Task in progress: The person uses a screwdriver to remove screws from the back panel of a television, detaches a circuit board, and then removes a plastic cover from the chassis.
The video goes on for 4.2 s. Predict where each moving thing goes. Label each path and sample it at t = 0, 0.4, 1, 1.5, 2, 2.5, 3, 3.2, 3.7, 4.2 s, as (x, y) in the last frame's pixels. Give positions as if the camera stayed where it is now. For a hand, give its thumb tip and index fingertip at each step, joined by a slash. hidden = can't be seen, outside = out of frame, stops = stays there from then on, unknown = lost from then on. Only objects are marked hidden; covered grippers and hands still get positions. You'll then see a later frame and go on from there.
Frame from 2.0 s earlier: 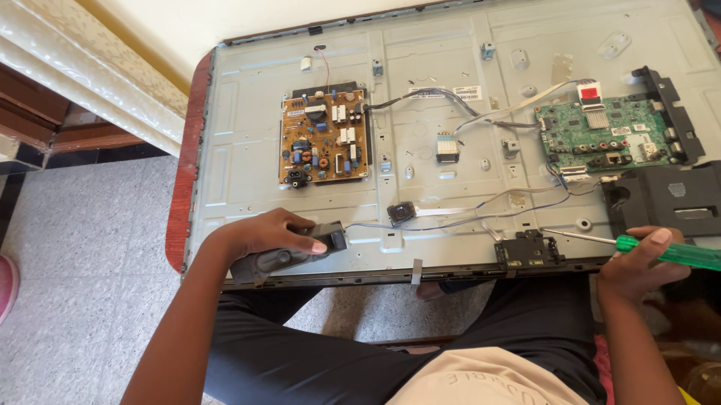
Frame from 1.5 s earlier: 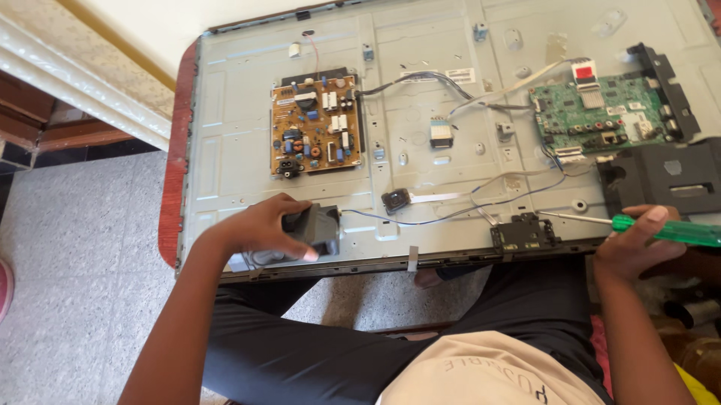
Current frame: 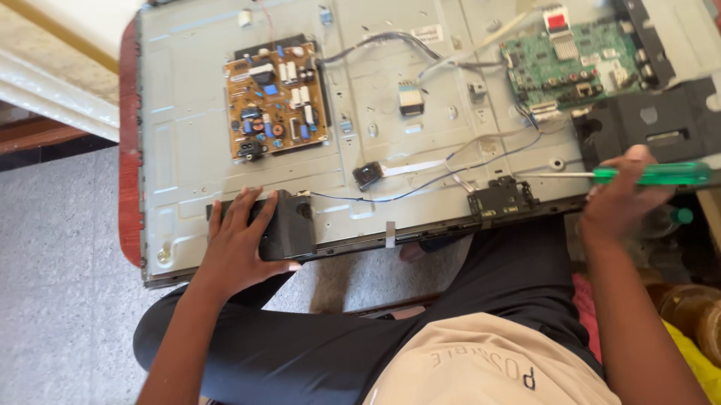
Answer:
black plastic speaker box: (268, 228) (272, 231) (260, 229) (266, 228) (271, 237) (287, 226) (282, 241) (258, 239) (264, 213) (264, 213)
black plastic speaker box: (653, 126) (653, 126) (653, 126) (653, 126) (653, 126) (653, 126) (653, 126) (653, 126) (615, 102) (658, 98)
green-handled screwdriver: (625, 174) (483, 190) (270, 213) (268, 212) (273, 222) (427, 160) (638, 196) (565, 211) outside outside
left hand: (293, 266)/(269, 194) (206, 233)/(216, 242) (219, 240)/(224, 241) (225, 240)/(216, 258) (231, 242)/(222, 254) (295, 218)/(261, 177) (294, 192)/(226, 162) (289, 194)/(223, 165) (568, 133)/(543, 104) (679, 149)/(624, 104)

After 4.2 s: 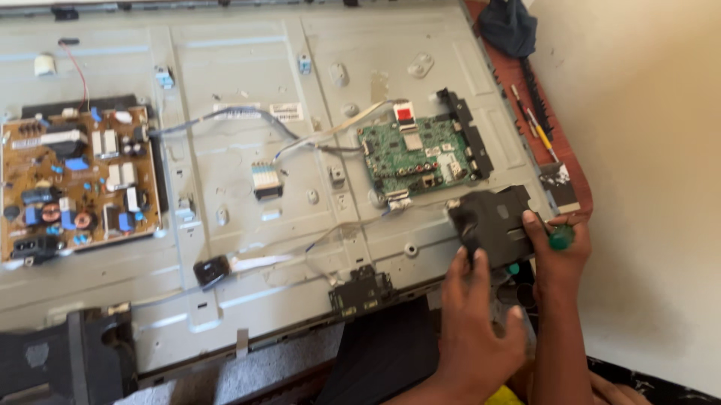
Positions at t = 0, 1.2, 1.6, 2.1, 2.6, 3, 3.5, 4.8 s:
black plastic speaker box: (497, 225) (480, 205) (470, 212) (455, 209) (472, 234) (482, 235) (475, 235) (457, 240)
green-handled screwdriver: (561, 237) (534, 185) (520, 182) (513, 202) (525, 248) (524, 236) (516, 235) (518, 246)
left hand: (510, 314)/(472, 258) (463, 197)/(442, 176) (446, 207)/(433, 192) (438, 228)/(414, 220) (447, 299)/(422, 266) (449, 302)/(428, 266) (438, 296)/(421, 266) (441, 193)/(413, 151)
right hand: (524, 217)/(548, 222) (500, 201)/(513, 189) (488, 206)/(510, 188) (486, 222)/(516, 200) (488, 252)/(517, 229) (483, 239)/(511, 222) (476, 238)/(506, 221) (479, 233)/(513, 229)

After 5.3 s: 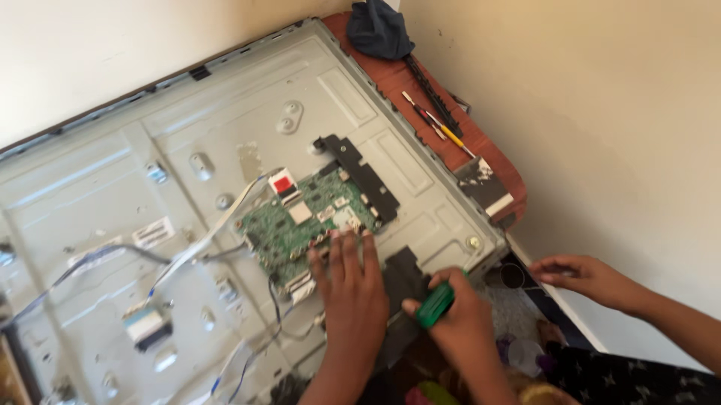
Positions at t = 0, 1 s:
black plastic speaker box: (399, 301) (407, 347)
green-handled screwdriver: (440, 300) (441, 283)
left hand: (369, 275)/(363, 234) (402, 395)/(382, 320)
right hand: (407, 308)/(436, 294) (418, 275)/(443, 270)

